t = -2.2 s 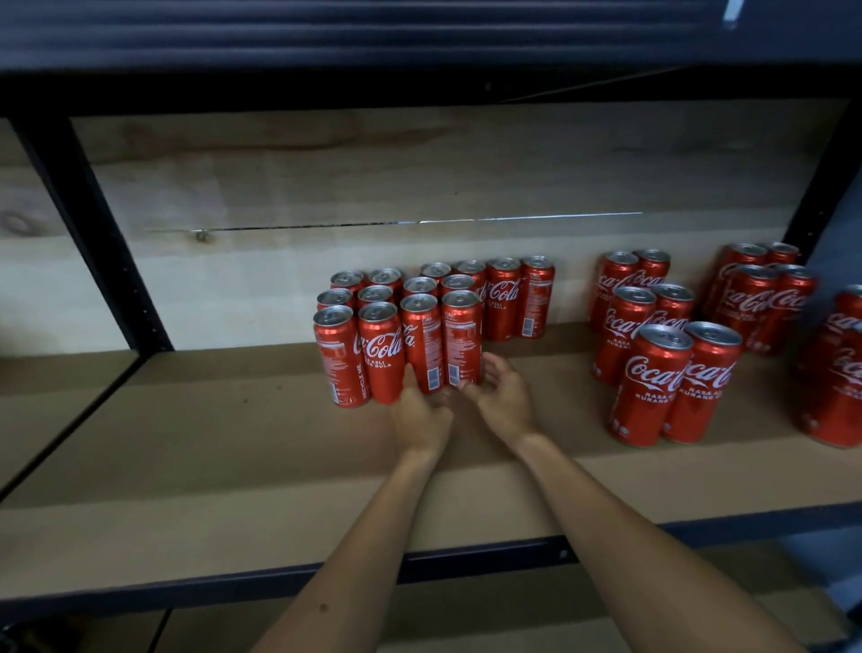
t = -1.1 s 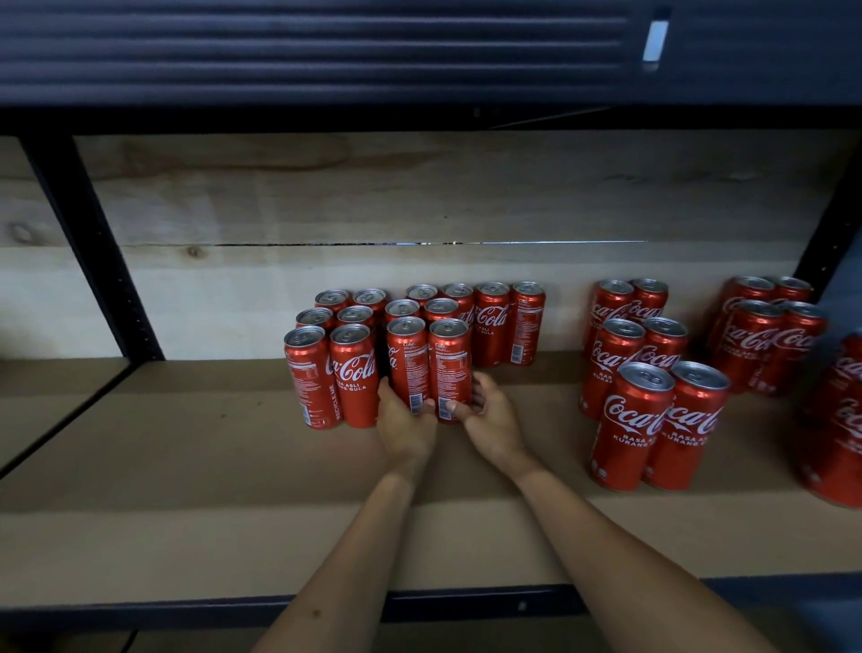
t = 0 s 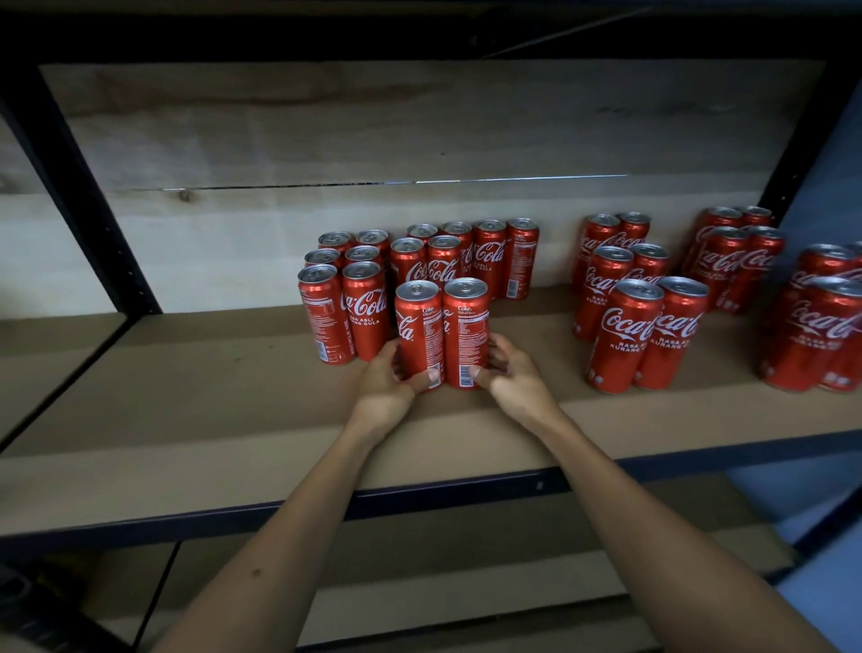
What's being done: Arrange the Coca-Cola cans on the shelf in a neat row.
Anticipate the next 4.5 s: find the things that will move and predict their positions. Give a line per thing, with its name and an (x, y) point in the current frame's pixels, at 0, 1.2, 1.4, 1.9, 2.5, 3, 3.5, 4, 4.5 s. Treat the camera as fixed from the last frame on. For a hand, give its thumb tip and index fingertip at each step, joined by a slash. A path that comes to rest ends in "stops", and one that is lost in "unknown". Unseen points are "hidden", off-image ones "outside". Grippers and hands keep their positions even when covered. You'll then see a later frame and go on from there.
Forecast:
red Coca-Cola can: (420, 334) (391, 359) stops
red Coca-Cola can: (466, 333) (440, 358) (441, 360) stops
red Coca-Cola can: (326, 314) (326, 314) (326, 314) (326, 314) (326, 314) (328, 315) (313, 325) (210, 330) (203, 332)
red Coca-Cola can: (366, 310) (366, 310) (366, 310) (366, 310) (366, 310) (364, 307) (353, 318) (252, 319) (241, 313)
left hand: (440, 374)/(417, 340) (409, 404)/(379, 359) (411, 404)/(384, 358) (414, 405)/(383, 358) (333, 394)/(337, 340) (331, 294)/(324, 261) (303, 307)/(317, 280) (188, 304)/(216, 279) (177, 298)/(201, 273)
right hand: (467, 368)/(474, 334) (425, 401)/(453, 355) (443, 400)/(455, 356) (435, 400)/(448, 355) (477, 335)/(471, 295) (355, 278)/(355, 252) (341, 298)/(329, 272) (244, 296)/(223, 275) (234, 295)/(218, 267)

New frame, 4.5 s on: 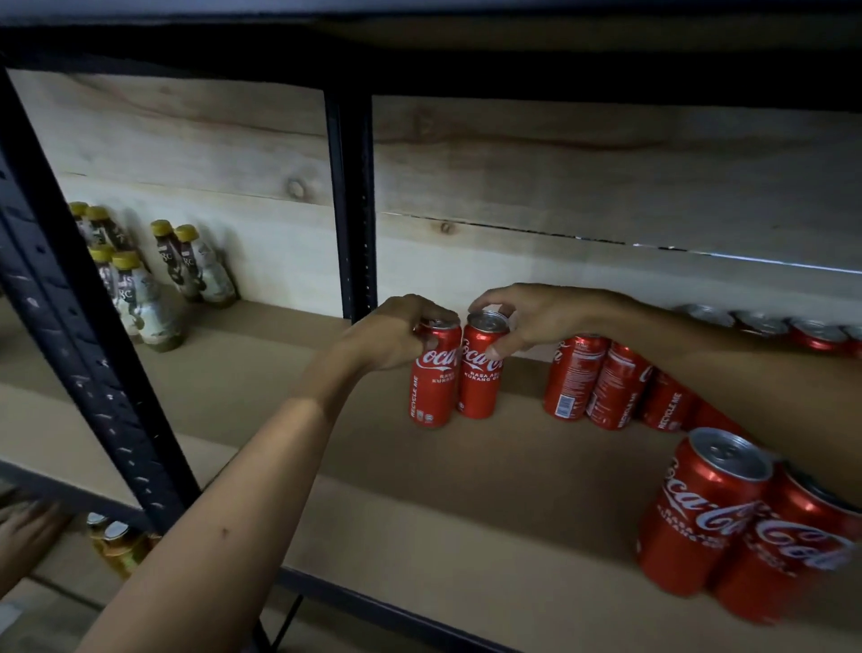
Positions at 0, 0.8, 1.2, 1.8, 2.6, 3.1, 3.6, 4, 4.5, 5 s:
red Coca-Cola can: (435, 374) (418, 369) (396, 326) (392, 304) (398, 286) stops
red Coca-Cola can: (481, 366) (475, 369) (442, 329) (432, 309) (440, 296) stops
red Coca-Cola can: (574, 377) (574, 377) (574, 377) (574, 377) (574, 377) (592, 373) (527, 385) (430, 373) (417, 374) (416, 376)
red Coca-Cola can: (617, 386) (617, 386) (617, 386) (617, 386) (617, 386) (641, 379) (575, 394) (478, 373) (463, 379) (463, 381)
left hand: (432, 340)/(457, 316) (428, 341)/(443, 327) (410, 298)/(416, 289) (398, 281)/(407, 272) (466, 248)/(470, 238) (603, 360)/(608, 323) (535, 364)/(537, 334) (443, 354)/(445, 325) (427, 353)/(440, 313) (438, 352)/(442, 309)
right hand: (487, 349)/(469, 311) (476, 346)/(469, 311) (439, 308)/(448, 281) (425, 290)/(443, 284) (500, 290)/(503, 260) (633, 369)/(619, 330) (569, 374)/(556, 333) (474, 354)/(457, 313) (460, 356)/(449, 315) (465, 353)/(449, 314)

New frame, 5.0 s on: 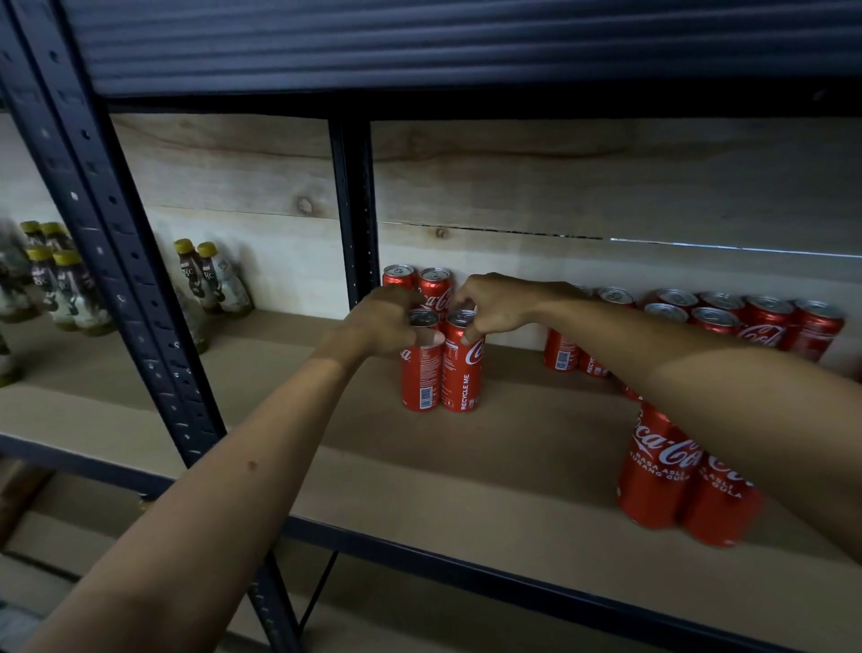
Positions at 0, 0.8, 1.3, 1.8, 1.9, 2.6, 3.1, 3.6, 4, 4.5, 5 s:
red Coca-Cola can: (562, 347) (562, 347) (562, 347) (562, 347) (562, 347) (568, 332) (559, 339) (511, 394) (401, 420) (324, 427) (327, 430)
red Coca-Cola can: (595, 359) (595, 359) (595, 359) (595, 359) (595, 359) (694, 316) (683, 327) (614, 394) (461, 450) (350, 461) (356, 452)
left hand: (439, 338)/(441, 302) (427, 339)/(434, 309) (425, 339)/(437, 314) (443, 318)/(453, 292) (459, 303)/(469, 285) (588, 319)/(588, 288) (564, 316)/(567, 290) (534, 354)/(535, 337) (420, 371)/(431, 356) (343, 385)/(348, 359) (350, 402)/(346, 352)
right hand: (462, 338)/(448, 307) (468, 337)/(456, 304) (449, 333)/(461, 306) (495, 332)/(482, 292) (523, 319)/(512, 286) (625, 307)/(622, 285) (614, 320)/(590, 295) (558, 356)/(539, 331) (445, 387)/(434, 358) (348, 391)/(355, 365) (371, 400)/(360, 365)

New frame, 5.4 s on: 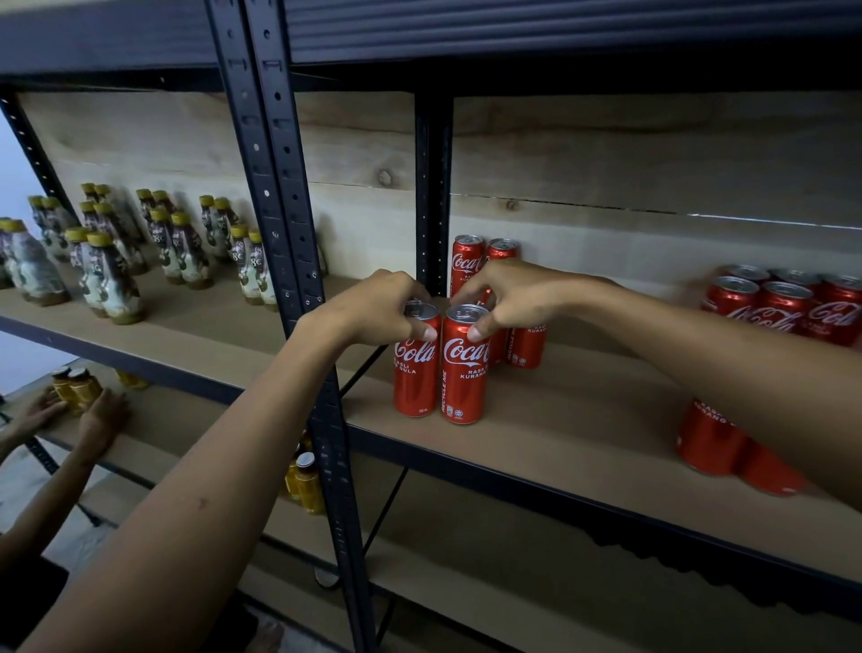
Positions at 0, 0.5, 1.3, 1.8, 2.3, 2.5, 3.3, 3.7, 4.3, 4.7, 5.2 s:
red Coca-Cola can: (463, 365) (466, 366) (477, 343) stops
red Coca-Cola can: (729, 296) (729, 296) (729, 296) (729, 296) (741, 318) (719, 316) (626, 295) (630, 294) (637, 291) (633, 279) (633, 279)
red Coca-Cola can: (780, 307) (780, 307) (780, 307) (780, 307) (805, 321) (804, 319) (688, 290) (686, 289) (693, 285) (712, 277) (712, 277)
red Coca-Cola can: (745, 273) (745, 273) (745, 273) (745, 273) (745, 273) (745, 273) (745, 273) (745, 273) (745, 273) (745, 273) (761, 310)
red Coca-Cola can: (795, 279) (795, 279) (795, 279) (795, 279) (795, 279) (795, 279) (795, 279) (795, 279) (795, 279) (795, 279) (840, 303)
left hand: (435, 334)/(429, 307) (449, 330)/(442, 296) (623, 286)/(621, 271) (756, 300)/(759, 278) (729, 304)/(742, 275) (709, 304)/(720, 287) (612, 281)/(629, 259) (614, 275)/(608, 265) (631, 273)/(632, 244) (721, 265)/(726, 247) (743, 309)/(767, 280)
right hand: (467, 334)/(446, 305) (469, 337)/(453, 304) (687, 288)/(676, 263) (793, 308)/(783, 288) (771, 307)/(757, 267) (778, 311)/(753, 281) (675, 285)/(651, 261) (653, 283)/(656, 251) (663, 283)/(659, 246) (782, 273)/(780, 264) (796, 315)/(780, 286)

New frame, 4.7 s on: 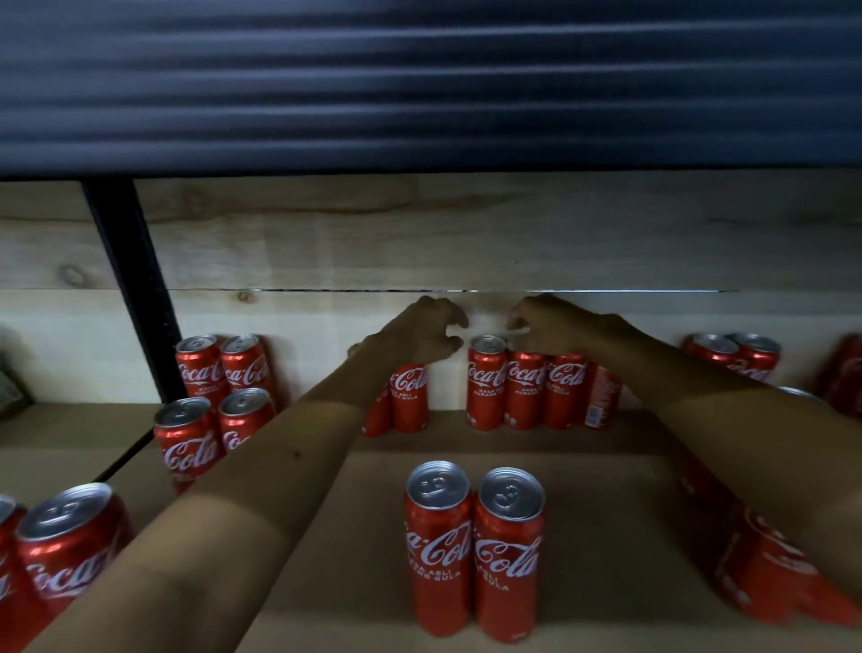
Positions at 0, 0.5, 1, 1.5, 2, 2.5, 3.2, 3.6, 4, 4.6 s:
red Coca-Cola can: (486, 382) (485, 395) (384, 457) (293, 499) (285, 523) (287, 523) (314, 546) stops
red Coca-Cola can: (524, 388) (529, 391) (430, 444) (333, 506) (330, 538) (340, 529) (365, 514) stops
red Coca-Cola can: (564, 389) (564, 389) (564, 389) (564, 389) (564, 389) (564, 389) (564, 389) (601, 384) (601, 386) (514, 440)
red Coca-Cola can: (601, 396) (601, 396) (601, 396) (601, 396) (601, 396) (601, 396) (601, 396) (620, 385) (619, 386) (569, 445)
left hand: (457, 343)/(463, 322) (482, 389)/(496, 356) (383, 431)/(410, 395) (297, 465)/(322, 419) (289, 486)/(318, 446) (290, 482)/(324, 439) (495, 360)/(499, 335) (573, 360)/(576, 324) (577, 372)/(582, 346) (521, 394)/(517, 384)
right hand: (510, 345)/(511, 333) (527, 387)/(513, 357) (434, 435)/(419, 400) (357, 454)/(332, 416) (351, 481)/(325, 446) (358, 482)/(335, 444) (573, 361)/(569, 357) (611, 363)/(598, 333) (606, 377)/(584, 344) (580, 405)/(546, 381)

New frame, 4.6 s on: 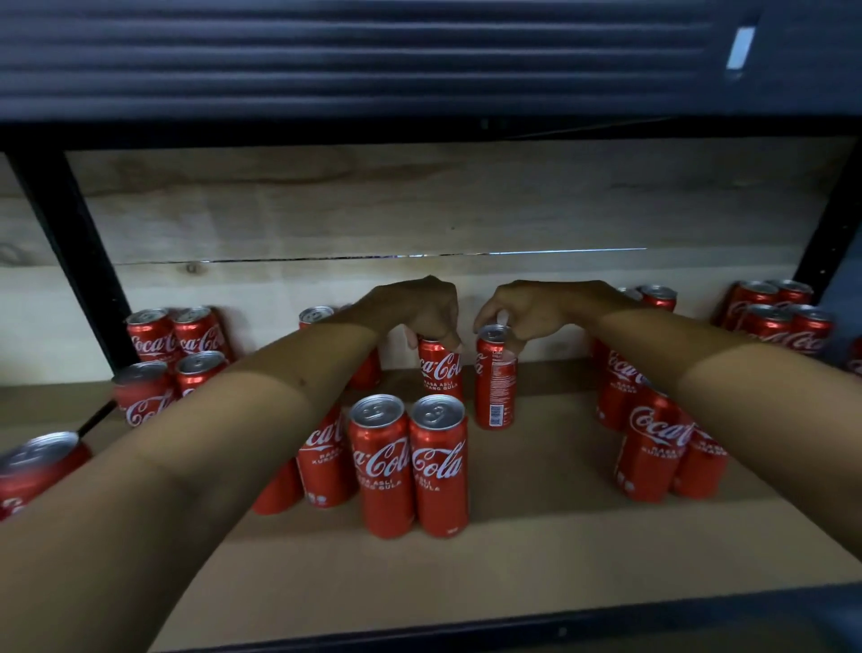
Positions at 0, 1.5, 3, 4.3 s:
red Coca-Cola can: (494, 378) (470, 387) (554, 398) (554, 398)
red Coca-Cola can: (620, 392) (620, 392) (614, 360) (534, 346)
red Coca-Cola can: (674, 341) (674, 341) (643, 349) (558, 339)
left hand: (456, 342)/(454, 334) (431, 367)/(444, 335) (606, 338)/(600, 327) (547, 308)/(530, 274)
right hand: (507, 348)/(480, 331) (485, 354)/(464, 330) (643, 348)/(620, 322) (568, 317)/(553, 278)

